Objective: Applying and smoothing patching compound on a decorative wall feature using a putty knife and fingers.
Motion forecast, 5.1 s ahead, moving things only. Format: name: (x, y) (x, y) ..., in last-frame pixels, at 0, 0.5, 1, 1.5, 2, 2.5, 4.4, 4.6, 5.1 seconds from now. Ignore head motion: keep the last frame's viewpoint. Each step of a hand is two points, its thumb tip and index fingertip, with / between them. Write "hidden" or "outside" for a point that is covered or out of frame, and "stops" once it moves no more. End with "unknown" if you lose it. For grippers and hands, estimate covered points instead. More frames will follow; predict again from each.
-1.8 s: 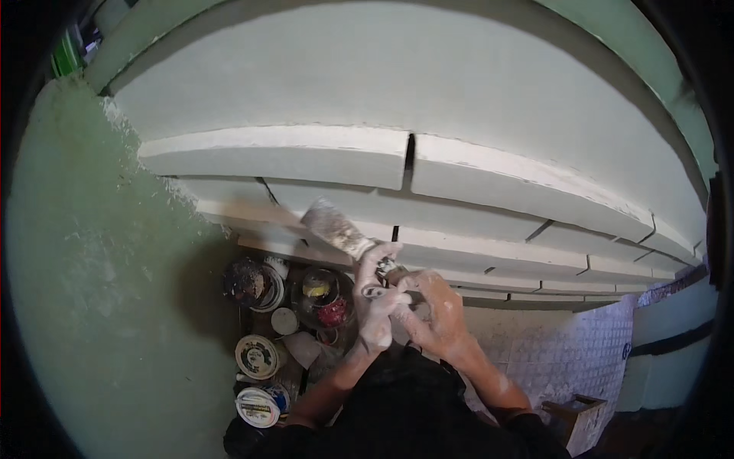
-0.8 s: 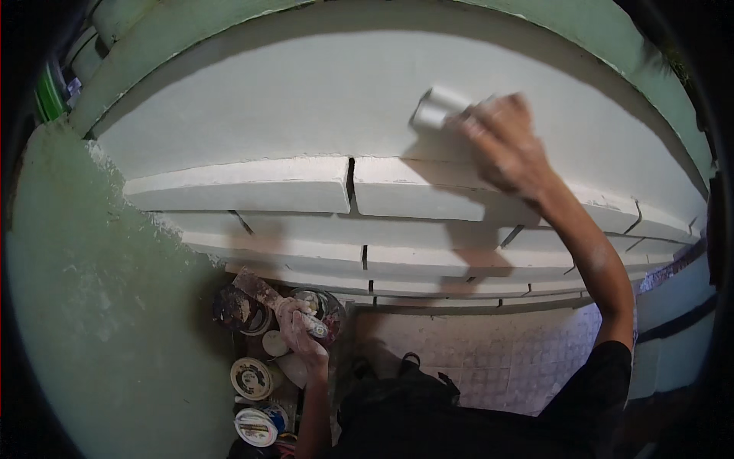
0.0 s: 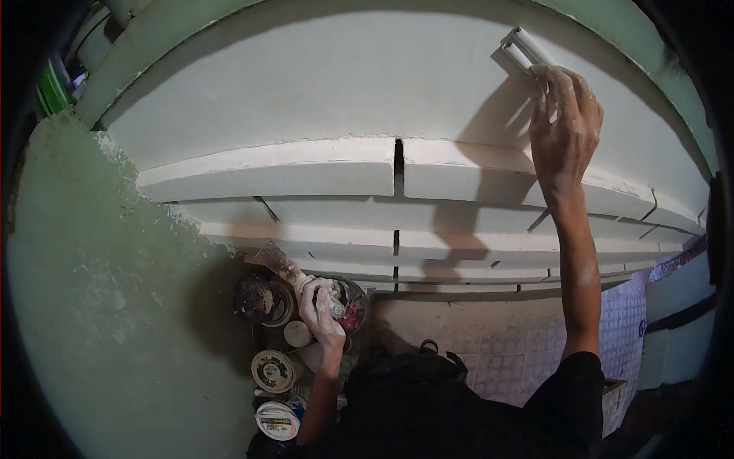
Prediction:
metal putty knife: (296, 279) (266, 202) (258, 153) (250, 182) (256, 178) (222, 169) (227, 161) (217, 167) (181, 172)
folded white sandpaper: (529, 54) (479, 48) (409, 62) (358, 105) (288, 101) (257, 114) (219, 125) (203, 110) (309, 136)
left hand: (321, 290)/(327, 285) (285, 221)/(260, 210) (249, 186)/(233, 147) (258, 193)/(239, 167) (265, 193)/(231, 161) (239, 187)/(204, 167) (245, 187)/(206, 164) (239, 187)/(201, 166) (206, 190)/(183, 171)
right hand: (533, 93)/(537, 62) (496, 87)/(488, 62) (437, 82)/(416, 64) (380, 121)/(351, 115) (316, 112)/(293, 103) (277, 122)/(266, 116) (231, 114)/(221, 107) (222, 110)/(209, 108) (342, 154)/(316, 149)

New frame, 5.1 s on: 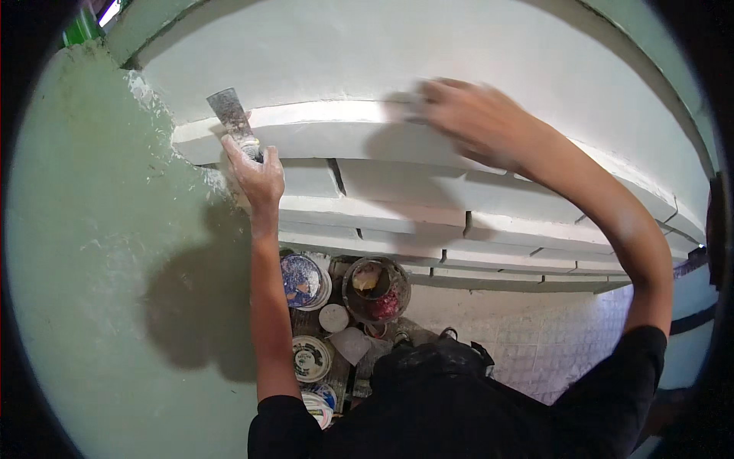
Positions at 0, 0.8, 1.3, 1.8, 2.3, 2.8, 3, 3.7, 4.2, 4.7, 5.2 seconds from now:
metal putty knife: (237, 127) (237, 127) (233, 130) (233, 127) (233, 124) (229, 127) (223, 129) (215, 135) (211, 136) (214, 131) (287, 166)
folded white sandpaper: (422, 103) (545, 135) (546, 134) (617, 162) (628, 167) (628, 169) (526, 128) (598, 155) (634, 174) (658, 192) (673, 200)
left hand: (266, 151)/(241, 126) (255, 158)/(232, 133) (248, 160)/(227, 131) unknown
right hand: (456, 127)/(428, 117) (565, 162)/(541, 135) (552, 163)/(538, 131) (608, 175)/(614, 165) (623, 175)/(628, 168) (637, 185)/(632, 165) (550, 158)/(537, 134) (608, 171)/(599, 154) (642, 189)/(636, 171) (665, 206)/(659, 192) (675, 214)/(676, 200)

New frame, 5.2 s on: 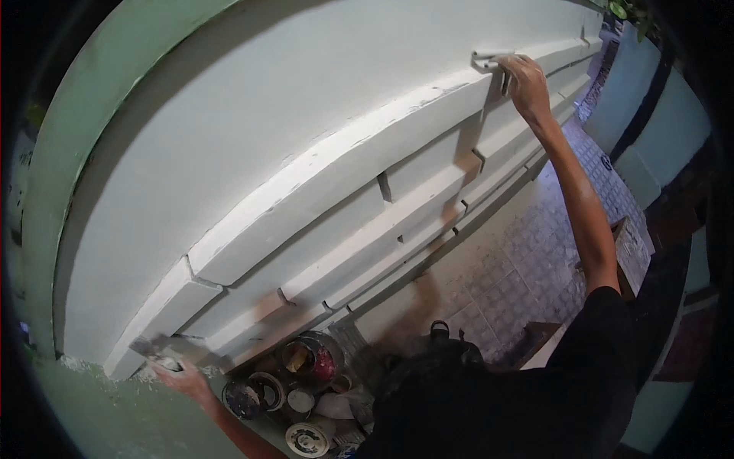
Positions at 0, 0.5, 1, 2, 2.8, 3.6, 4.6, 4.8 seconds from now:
metal putty knife: (157, 356) (335, 200) (308, 218) (314, 220) (328, 209) (339, 193) (464, 117) (469, 97)
folded white sandpaper: (490, 62) (489, 58) (442, 78) (442, 46) (485, 35) (398, 103) (431, 96) (438, 87)
left hand: (171, 356)/(147, 358) (305, 231)/(324, 197) (299, 243)/(298, 185) (308, 239)/(310, 208) (316, 229)/(320, 197) (326, 232)/(323, 181) (491, 118)/(473, 101) (490, 98)/(471, 90)
right hand: (507, 73)/(495, 58) (498, 70)/(489, 55) (465, 88)/(448, 80) (454, 71)/(438, 51) (485, 48)/(482, 29) (428, 111)/(406, 101) (473, 164)/(474, 126) (476, 146)/(471, 122)

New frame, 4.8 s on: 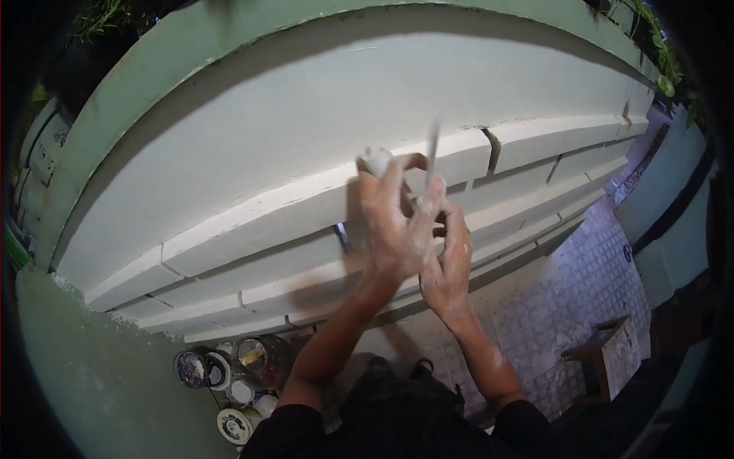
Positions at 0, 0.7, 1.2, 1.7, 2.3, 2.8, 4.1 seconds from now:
metal putty knife: (432, 172) (424, 119) (429, 87) (395, 121) (390, 95) (390, 91) (443, 123)
left hand: (437, 183)/(423, 168) (402, 158)/(450, 113) (411, 127)/(442, 70) (379, 179)/(406, 116) (365, 158)/(399, 93) (371, 151)/(398, 90) (418, 172)/(446, 118)
right hand: (419, 230)/(428, 201) (416, 174)/(421, 147) (422, 144)/(430, 115) (392, 181)/(398, 154) (385, 163)/(391, 136) (379, 161)/(388, 128) (445, 169)/(454, 143)

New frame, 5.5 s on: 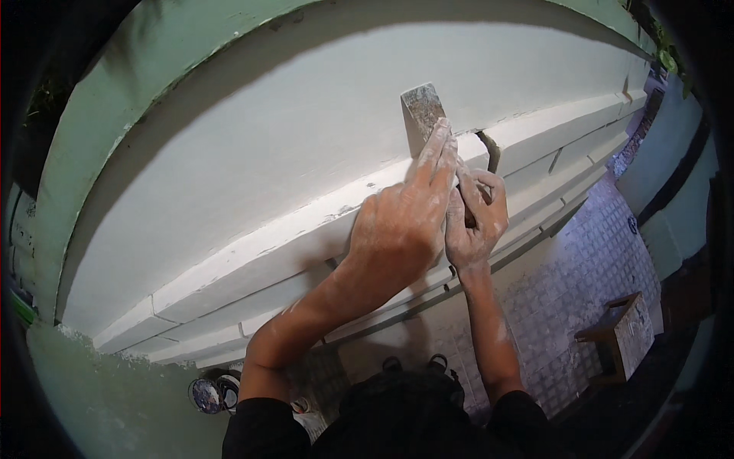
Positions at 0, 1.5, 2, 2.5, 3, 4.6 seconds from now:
metal putty knife: (439, 138) (404, 123) (468, 117) (429, 121) (454, 124) (530, 203)
folded white sandpaper: hidden hidden (343, 236) (366, 234) (363, 237) (361, 225)
left hand: (417, 210)/(444, 151) (351, 182)/(394, 114) (324, 246)/(337, 207) (346, 251)/(361, 210) (345, 251)/(361, 214) (346, 246)/(357, 214)
right hand: (450, 192)/(455, 168) (426, 163)/(433, 129) (502, 140)/(495, 113) (478, 131)/(452, 104) (495, 138)/(473, 112) (544, 228)/(549, 205)

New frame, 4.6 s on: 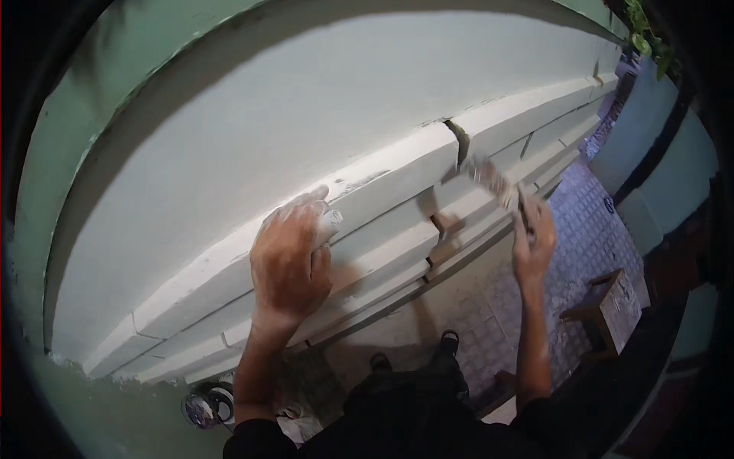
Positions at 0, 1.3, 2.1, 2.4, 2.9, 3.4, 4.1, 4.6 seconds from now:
metal putty knife: (502, 190) (471, 97) (480, 98) (474, 100) (483, 96) (422, 113) (557, 214) (554, 234)
folded white sandpaper: (328, 224) (358, 223) (357, 223) (363, 221) (357, 224) (359, 220) (270, 216) (268, 211)
left hand: (315, 247)/(323, 213) (355, 246)/(358, 219) (353, 246)/(357, 216) (358, 246)/(362, 217) (354, 247)/(356, 222) (358, 236)/(357, 210) (262, 220)/(255, 216) (256, 238)/(254, 214)
right hand: (518, 214)/(522, 191) (518, 112)/(485, 97) (518, 118)/(492, 96) (511, 120)/(486, 97) (520, 114)/(497, 97) (471, 124)/(434, 106) (565, 235)/(564, 221) (561, 251)/(558, 239)

